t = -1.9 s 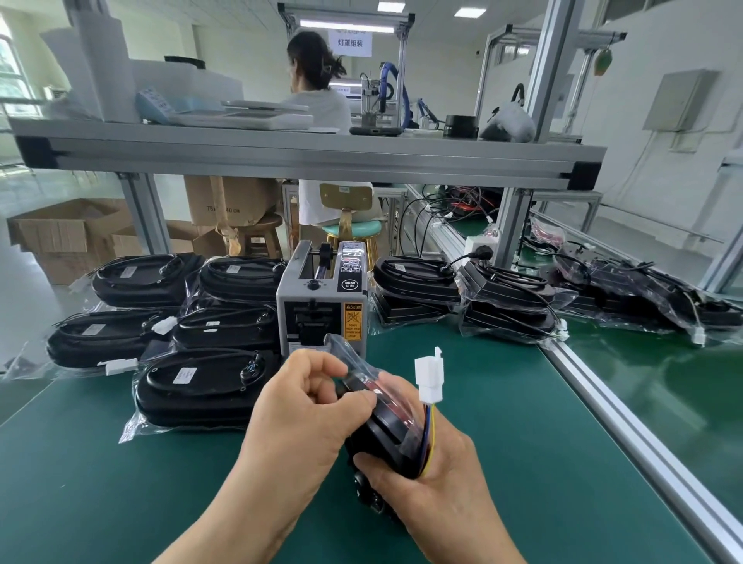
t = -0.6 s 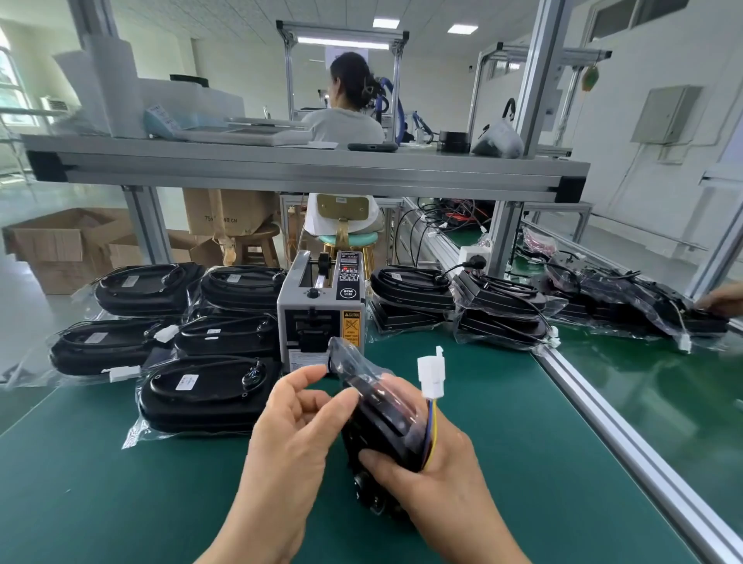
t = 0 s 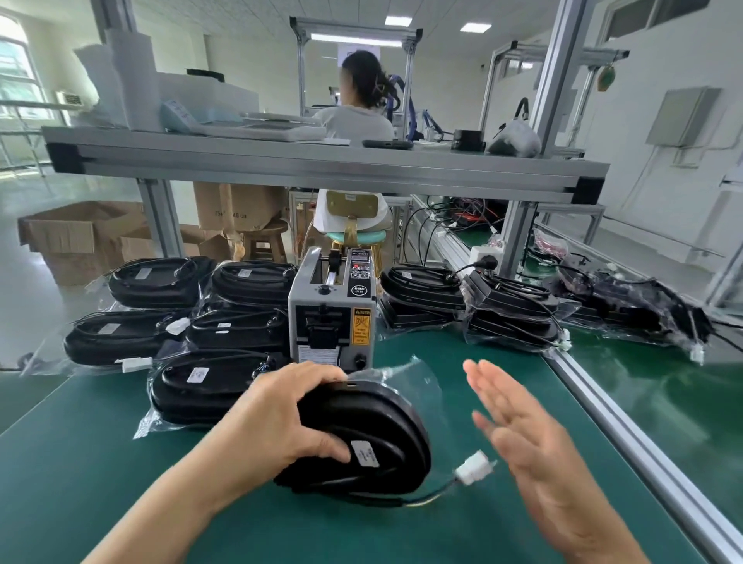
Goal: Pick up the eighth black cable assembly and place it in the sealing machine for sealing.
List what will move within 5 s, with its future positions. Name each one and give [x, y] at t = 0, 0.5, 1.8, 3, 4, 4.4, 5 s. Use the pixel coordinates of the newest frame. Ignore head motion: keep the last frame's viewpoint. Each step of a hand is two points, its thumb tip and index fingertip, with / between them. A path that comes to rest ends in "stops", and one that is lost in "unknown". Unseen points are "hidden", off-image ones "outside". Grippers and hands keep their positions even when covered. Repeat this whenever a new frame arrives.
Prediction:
black oval cable assembly with clear film: [354, 440] [393, 467] [408, 436] [406, 448] [408, 443] [398, 442] [398, 439]
left hand: [355, 464]/[359, 382] [396, 483]/[410, 403] [320, 322]/[314, 324] [419, 418]/[415, 431] [438, 434]/[401, 407] [412, 409]/[397, 416] [321, 323]/[321, 328]
right hand: [481, 445]/[474, 362] [447, 420]/[407, 406] [411, 476]/[430, 411] [455, 438]/[425, 411] [454, 430]/[429, 410] [413, 453]/[422, 416] [411, 462]/[419, 429]

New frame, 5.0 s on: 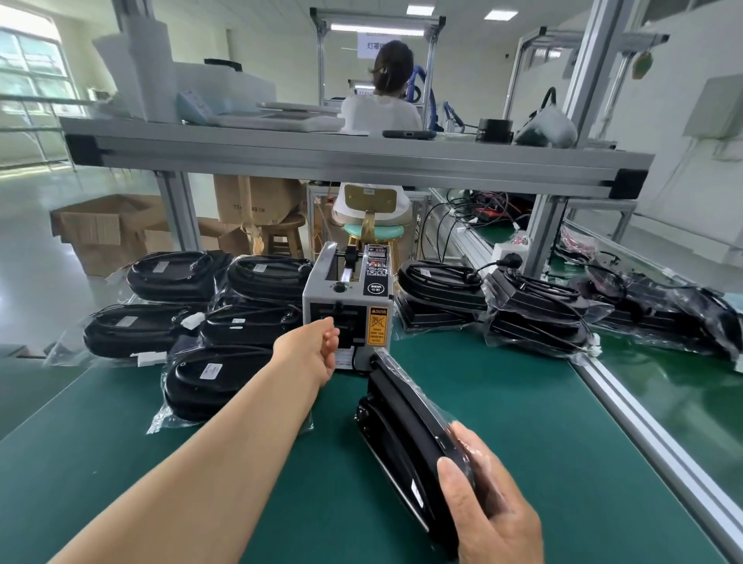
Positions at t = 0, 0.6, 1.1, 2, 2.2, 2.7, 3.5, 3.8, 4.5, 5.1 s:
black oval cable assembly with clear film: [416, 451] [417, 450] [415, 455] [412, 460] [411, 461] [412, 461] [410, 460] [409, 458] [428, 464] [414, 446]
left hand: [336, 322]/[336, 327] [333, 320]/[328, 322] [373, 372]/[376, 379] [387, 358]/[381, 369] [389, 359]/[383, 370] [387, 363]/[378, 375] [394, 358]/[389, 361] [389, 357]/[386, 362] [344, 368]/[357, 384] [356, 367]/[389, 374]
right hand: [429, 476]/[438, 442] [435, 482]/[443, 435] [431, 439]/[442, 393] [407, 352]/[413, 372] [406, 352]/[412, 371] [404, 355]/[412, 373] [406, 354]/[414, 373] [405, 353]/[413, 371] [380, 389]/[412, 399] [415, 424]/[425, 384]

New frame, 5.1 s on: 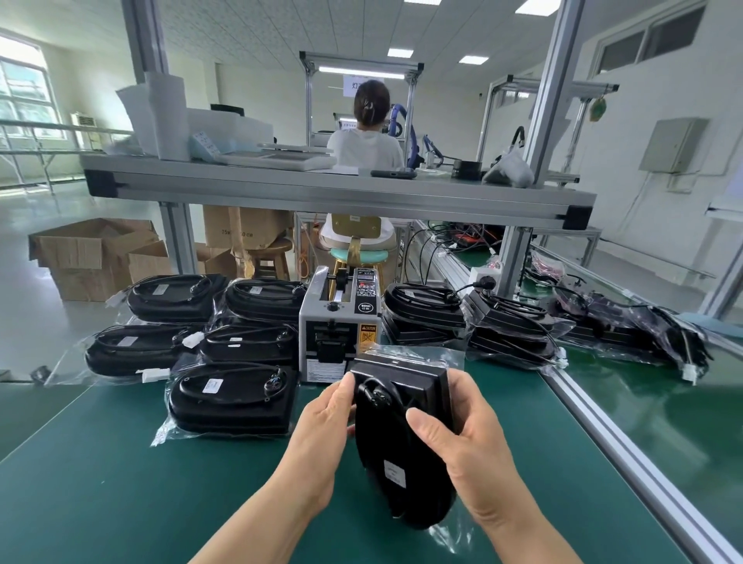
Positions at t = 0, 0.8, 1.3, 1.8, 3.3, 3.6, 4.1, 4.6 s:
black oval cable assembly with clear film: [403, 440] [419, 446] [418, 420] [422, 421] [404, 430] stops
left hand: [351, 374]/[380, 380] [336, 359]/[354, 370] [332, 340]/[333, 343] [334, 334]/[329, 337] [404, 398]/[395, 408] [402, 400]/[391, 408] [405, 393]/[384, 373] [407, 412]/[387, 382]
right hand: [403, 417]/[411, 384] [400, 477]/[410, 403] [387, 464]/[410, 377] [395, 474]/[422, 387] [373, 482]/[396, 391] [370, 481]/[396, 392] [370, 476]/[399, 389] [376, 473]/[398, 387]

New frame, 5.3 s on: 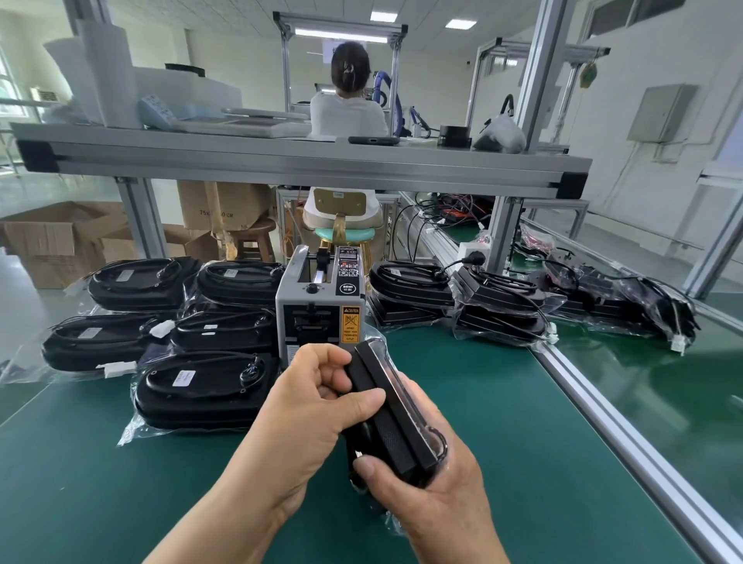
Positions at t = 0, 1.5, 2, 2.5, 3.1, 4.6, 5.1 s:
black oval cable assembly with clear film: [390, 421] hidden hidden hidden [371, 447] stops

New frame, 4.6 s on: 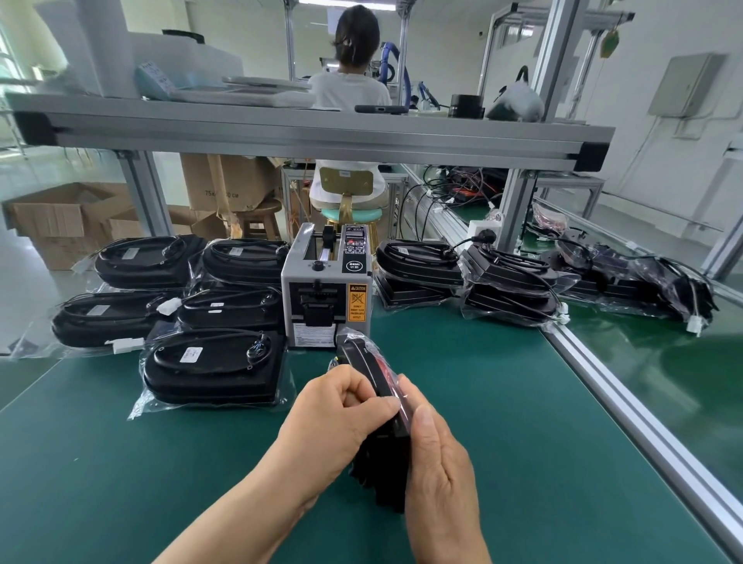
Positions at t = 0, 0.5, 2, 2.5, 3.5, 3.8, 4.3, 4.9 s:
left hand: [400, 396]/[373, 406] [405, 422]/[379, 401] [387, 395]/[371, 395] [317, 298]/[320, 303] [367, 338]/[357, 342] [364, 345]/[357, 352] [366, 347]/[363, 353] [365, 352]/[359, 356]
right hand: [421, 408]/[394, 373] [421, 408]/[392, 374] [371, 350]/[387, 349] [369, 349]/[386, 350] [366, 357]/[381, 358] stops

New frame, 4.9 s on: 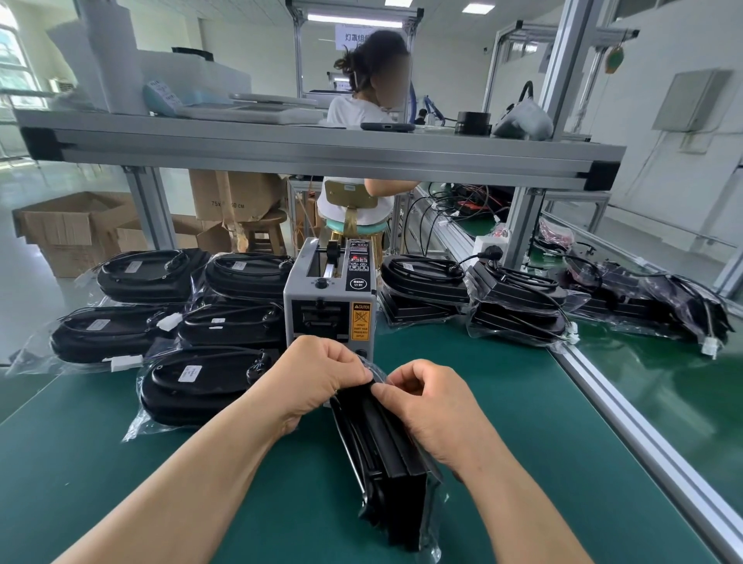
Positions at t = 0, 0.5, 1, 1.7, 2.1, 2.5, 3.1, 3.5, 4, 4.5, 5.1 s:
black oval cable assembly with clear film: [383, 456] [385, 455] [386, 456] [387, 456] [386, 459] [385, 460] [381, 471] [351, 474] [45, 412] outside [28, 385]
left hand: [369, 376]/[362, 380] [365, 360]/[356, 364] [378, 364]/[359, 360] [382, 376]/[367, 353] [380, 360]/[366, 355] [386, 374]/[369, 355] [377, 361]/[369, 359] [285, 390]/[262, 366] outside/[22, 388] outside outside/[7, 386]
right hand: [370, 383]/[384, 385] [370, 382]/[382, 385] [371, 380]/[383, 386] [380, 379]/[390, 386] [377, 382]/[387, 387] [370, 376]/[386, 388] [333, 441]/[373, 418] [376, 452]/[340, 408] [149, 348]/[166, 338] [47, 426]/[76, 364] [89, 404]/[113, 343]

